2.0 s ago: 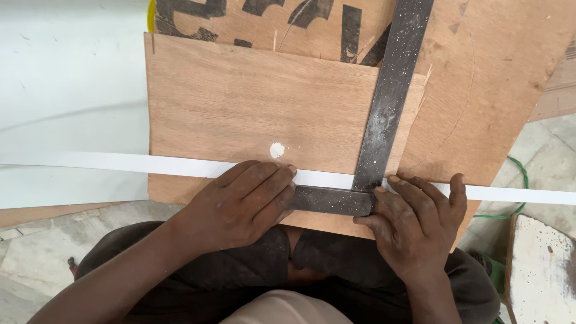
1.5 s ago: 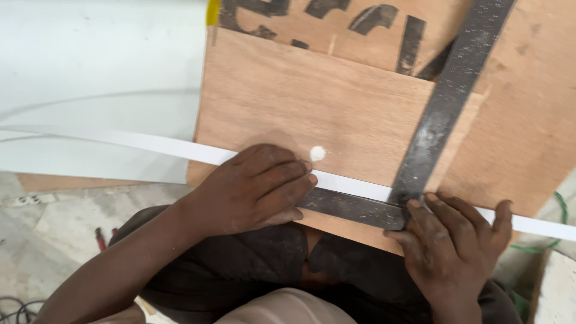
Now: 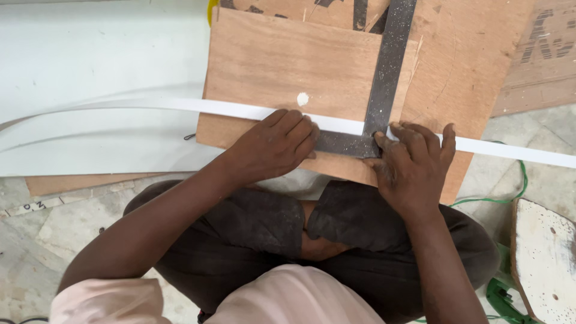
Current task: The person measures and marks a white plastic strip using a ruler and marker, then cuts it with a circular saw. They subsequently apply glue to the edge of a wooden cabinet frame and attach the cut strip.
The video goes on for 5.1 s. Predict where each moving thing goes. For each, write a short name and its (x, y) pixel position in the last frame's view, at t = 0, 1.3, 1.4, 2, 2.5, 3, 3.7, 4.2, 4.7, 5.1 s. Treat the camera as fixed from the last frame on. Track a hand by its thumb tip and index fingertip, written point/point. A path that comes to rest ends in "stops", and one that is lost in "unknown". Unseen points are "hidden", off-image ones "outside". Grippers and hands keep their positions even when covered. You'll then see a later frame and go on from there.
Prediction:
long white plastic strip: (214, 107) (224, 83) (222, 90) (218, 91) (227, 88) (253, 79) (238, 98) (241, 99) (237, 93) (210, 105)
black metal try square: (383, 88) (373, 76) (376, 85) (381, 79) (380, 63) (401, 109) (395, 99) (394, 95) (387, 73) (382, 88)
left hand: (312, 154)/(313, 128) (345, 138)/(347, 117) (337, 148)/(338, 127) (340, 144)/(342, 125) (319, 146)/(324, 108) (56, 98)/(63, 113) outside outside outside (297, 166)/(304, 132)
right hand: (368, 157)/(379, 138) (370, 144)/(382, 131) (369, 149)/(382, 133) (366, 147)/(378, 126) (371, 141)/(386, 125) (384, 131)/(400, 117) (385, 131)/(403, 117) (389, 137)/(406, 121) (383, 149)/(387, 137) (368, 160)/(379, 141)

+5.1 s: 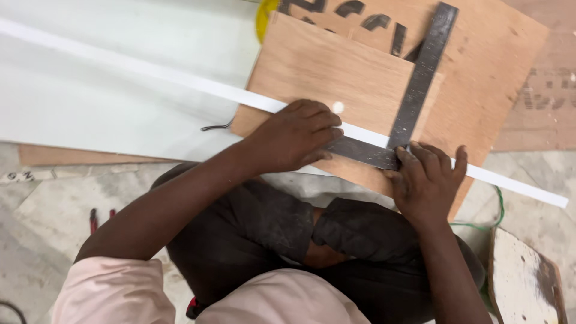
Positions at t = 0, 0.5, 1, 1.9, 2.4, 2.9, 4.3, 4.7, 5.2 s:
long white plastic strip: (254, 100) (258, 92) (256, 93) (255, 93) (259, 91) (263, 92) (291, 123) (312, 120) (319, 107)
black metal try square: (411, 103) (411, 101) (411, 100) (407, 103) (408, 103) (411, 104) (409, 135) (422, 121) (423, 121)
left hand: (329, 163)/(339, 133) (344, 153)/(354, 128) (330, 151)/(336, 117) (322, 146)/(327, 122) (341, 152)/(347, 128) (354, 159)/(365, 133) (376, 168)/(403, 146) (381, 173)/(406, 149) (381, 163)/(410, 150)
right hand: (388, 168)/(401, 151) (385, 161)/(398, 146) (385, 163)/(398, 152) (385, 160)/(395, 154) (388, 160)/(397, 147) (386, 161)/(398, 146) (572, 221)/outside (452, 205)/(443, 191) (410, 161)/(405, 155)

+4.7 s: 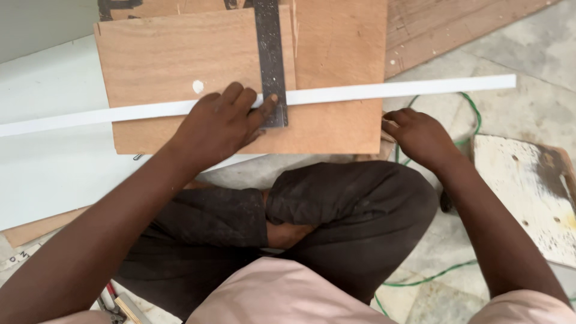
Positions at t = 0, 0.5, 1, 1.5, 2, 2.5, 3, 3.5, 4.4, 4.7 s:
long white plastic strip: (128, 112) (127, 97) (120, 104) (119, 108) (120, 102) (123, 107) (127, 103) stops
orange and white pen: hidden hidden hidden (458, 119) (271, 143) (266, 147) (272, 149) (273, 149) (278, 148) (303, 145)
left hand: (261, 133)/(270, 98) (250, 123)/(271, 97) (249, 121)/(270, 96) (249, 119)/(269, 98) (255, 126)/(262, 109) (252, 145)/(266, 113) (255, 134)/(266, 108) stops
right hand: (396, 133)/(383, 122) (336, 105)/(337, 100) (389, 157)/(381, 149) (421, 136)/(419, 121) (281, 130)/(274, 113) (284, 123)/(277, 118) (282, 123)/(279, 120) (278, 121)/(280, 119) (276, 124)/(282, 122) (289, 127)/(294, 118)

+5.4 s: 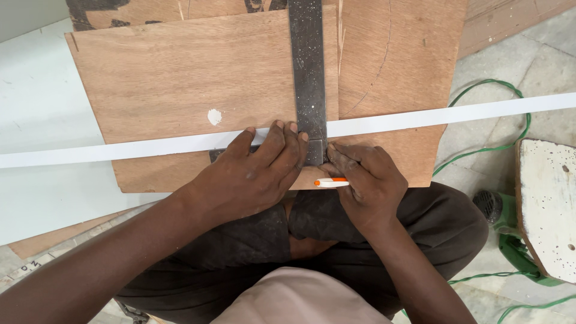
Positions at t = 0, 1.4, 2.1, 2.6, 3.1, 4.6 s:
long white plastic strip: (126, 149) (118, 149) (118, 148) (118, 149) (123, 155) (112, 157)
orange and white pen: (335, 182) (367, 165) (377, 163) (367, 165) (426, 208) (320, 175)
left hand: (283, 168)/(302, 136) (282, 170)/(295, 140) (282, 169)/(297, 140) (284, 168)/(298, 138) (284, 167)/(299, 140) (275, 174)/(285, 143)
right hand: (326, 164)/(335, 154) (340, 146)/(344, 132) (347, 148)/(349, 137) (340, 146)/(343, 138) (382, 177)/(405, 161) (312, 166)/(296, 152)

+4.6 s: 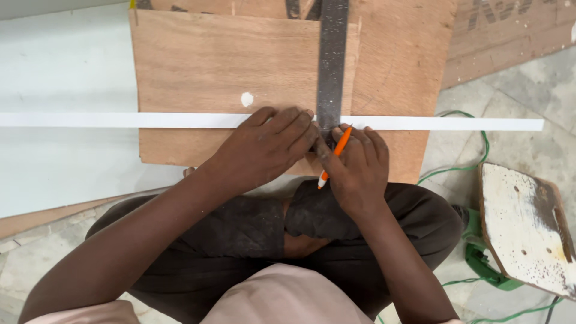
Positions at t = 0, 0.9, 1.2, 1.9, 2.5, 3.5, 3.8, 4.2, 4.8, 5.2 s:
long white plastic strip: (157, 120) (150, 121) (153, 119) (165, 117) (173, 112) (171, 111) (172, 129) (183, 127) (194, 123) (200, 121)
orange and white pen: (336, 155) (323, 148) (322, 146) (321, 145) (322, 140) (328, 145) (340, 160) (536, 287) (439, 260) (439, 260)
green circular saw with wooden base: (524, 230) (524, 230) (524, 230) (524, 230) (524, 230) (524, 230) (524, 230) (524, 230) (524, 230) (542, 228)
left hand: (297, 153)/(309, 124) (260, 152)/(258, 126) (262, 150)/(257, 127) (262, 152)/(261, 127) (264, 151)/(263, 125) (296, 142)/(311, 108) (313, 154)/(327, 116) (308, 153)/(324, 118) unknown
right hand: (328, 148)/(318, 133) (309, 150)/(311, 125) (304, 148)/(310, 125) (315, 143)/(306, 118) (321, 137)/(307, 114) (321, 142)/(323, 119) (340, 156)/(341, 137) (524, 271)/(527, 263) (458, 268)/(462, 259) (512, 245)/(501, 236)

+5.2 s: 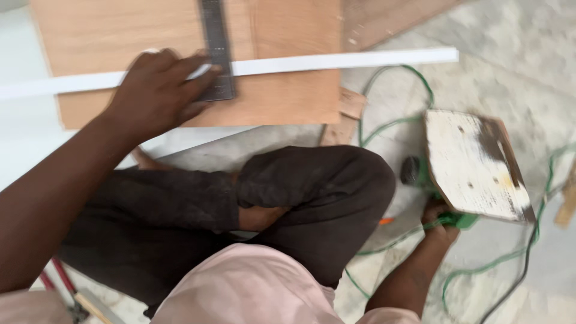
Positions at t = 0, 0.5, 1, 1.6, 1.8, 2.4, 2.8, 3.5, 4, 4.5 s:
long white plastic strip: (76, 83) (50, 87) (61, 90) (60, 97) (65, 97) (67, 96) (67, 92) stops
black metal try square: (216, 43) (203, 34) (200, 34) (192, 38) (195, 43) (197, 42) (195, 40) (201, 40) stops
green circular saw with wooden base: (472, 169) (480, 143) (409, 139) (231, 102) (226, 94) (210, 87) (240, 76) (263, 77) (245, 75) (255, 76)
left hand: (204, 107)/(214, 69) (203, 106)/(205, 66) (203, 107)/(203, 65) (192, 93)/(194, 69) (192, 90)/(192, 73) (191, 97)/(192, 78) (192, 98)/(191, 76) (198, 99)/(196, 85) (196, 99)/(197, 78) (196, 99)/(198, 75)
right hand: (461, 198)/(451, 191) (564, 171)/(555, 175) (511, 182)/(520, 170) (306, 145)/(330, 116) (299, 144)/(323, 117) (285, 145)/(308, 135) (320, 143)/(325, 152) (337, 148)/(346, 160) (322, 147)/(330, 156) (331, 151)/(338, 161)

